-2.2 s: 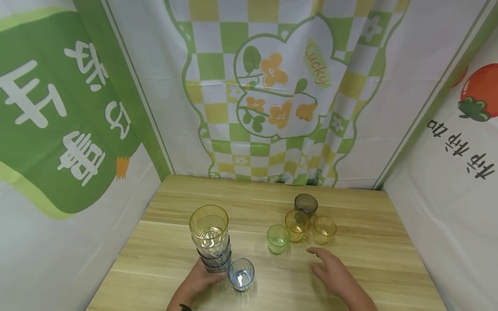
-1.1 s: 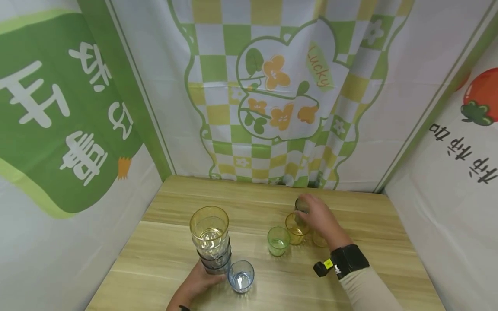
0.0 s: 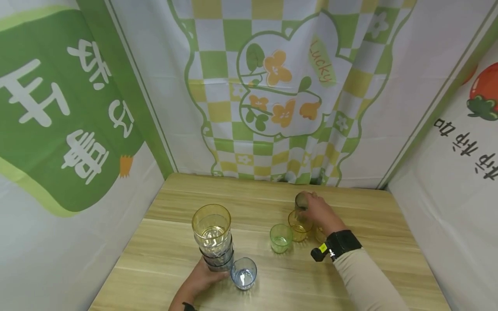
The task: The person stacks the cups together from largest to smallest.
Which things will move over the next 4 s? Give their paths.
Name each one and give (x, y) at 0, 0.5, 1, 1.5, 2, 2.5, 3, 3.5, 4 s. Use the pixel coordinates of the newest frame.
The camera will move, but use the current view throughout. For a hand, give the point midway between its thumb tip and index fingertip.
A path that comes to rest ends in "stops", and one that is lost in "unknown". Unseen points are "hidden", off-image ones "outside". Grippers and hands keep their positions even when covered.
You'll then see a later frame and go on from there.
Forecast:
smoky gray cup: (302, 203) (300, 202) (297, 200) (296, 200) (294, 202) (293, 202) (291, 204) (288, 207) (277, 209)
right hand: (293, 202) (289, 195) (288, 193) (286, 194) (284, 197) (283, 198) (280, 200) (275, 200) (262, 203)

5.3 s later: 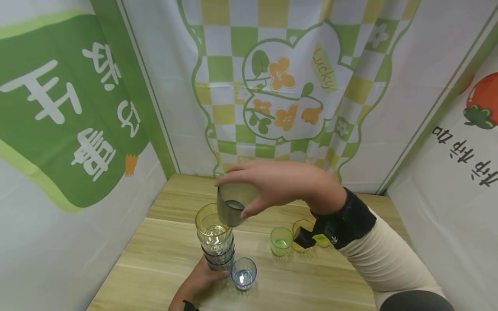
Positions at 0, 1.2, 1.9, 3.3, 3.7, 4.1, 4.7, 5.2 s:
smoky gray cup: (235, 202) (212, 216) stops
right hand: (223, 200) (220, 209) (291, 239) (306, 240) (305, 236) (298, 228) (286, 228) (287, 231)

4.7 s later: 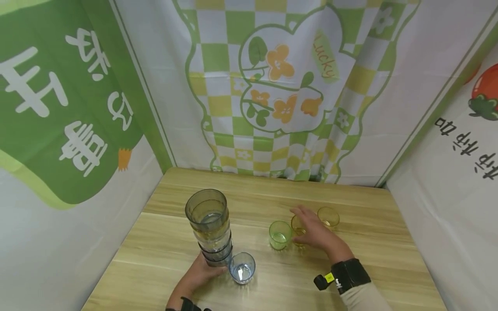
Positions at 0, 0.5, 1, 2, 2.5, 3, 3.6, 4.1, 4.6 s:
large amber cup: (301, 229) (301, 229) (302, 233) (304, 251) (296, 229) (279, 205) (252, 184) (218, 179) (208, 195)
right hand: (284, 223) (285, 226) (288, 230) (292, 248) (283, 228) (264, 204) (237, 183) (204, 181) (193, 193)

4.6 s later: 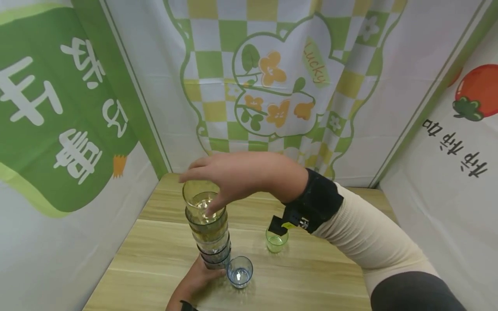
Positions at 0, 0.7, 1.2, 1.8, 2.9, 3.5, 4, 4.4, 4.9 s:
clear blue cup: (240, 272) (240, 272) (240, 272) (240, 272) (240, 271) (237, 271) (250, 278) (266, 278) (285, 276)
right hand: (189, 196) (250, 194) (273, 236) (252, 265) (237, 264) (228, 269) (239, 278) (256, 277) (274, 275)

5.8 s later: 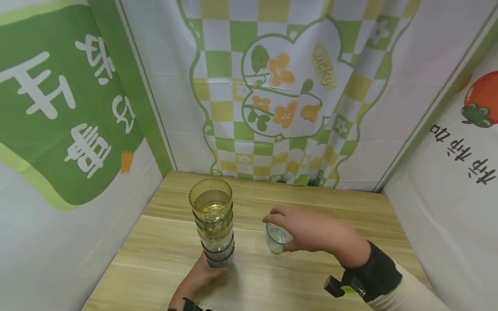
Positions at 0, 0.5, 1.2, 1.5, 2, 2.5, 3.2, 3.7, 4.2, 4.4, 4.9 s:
clear blue cup: (279, 235) (269, 204) (216, 180) (228, 189) stops
left hand: (218, 253) (219, 252) (218, 253) (218, 253) (218, 254) (221, 254) (222, 251) stops
right hand: (265, 234) (256, 203) (200, 179) (203, 188) (260, 205) (310, 255) (319, 270) (323, 247) (322, 221) (316, 216) (309, 220)

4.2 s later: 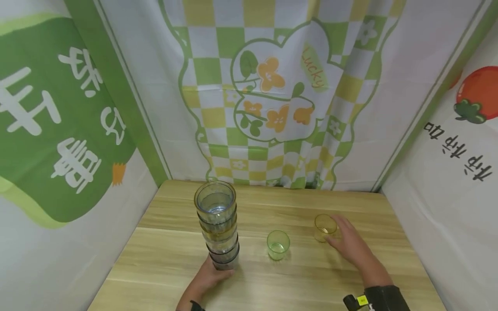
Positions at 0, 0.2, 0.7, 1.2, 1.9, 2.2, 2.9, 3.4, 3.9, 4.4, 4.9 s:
small amber cup: (324, 228) (324, 228) (321, 224) (320, 228) (312, 238) (308, 251) (290, 282) (276, 293) (267, 273) (264, 255) (247, 239)
right hand: (319, 224) (314, 219) (306, 224) (307, 226) (300, 237) (296, 248) (279, 280) (266, 294) (258, 275) (256, 251) (245, 226)

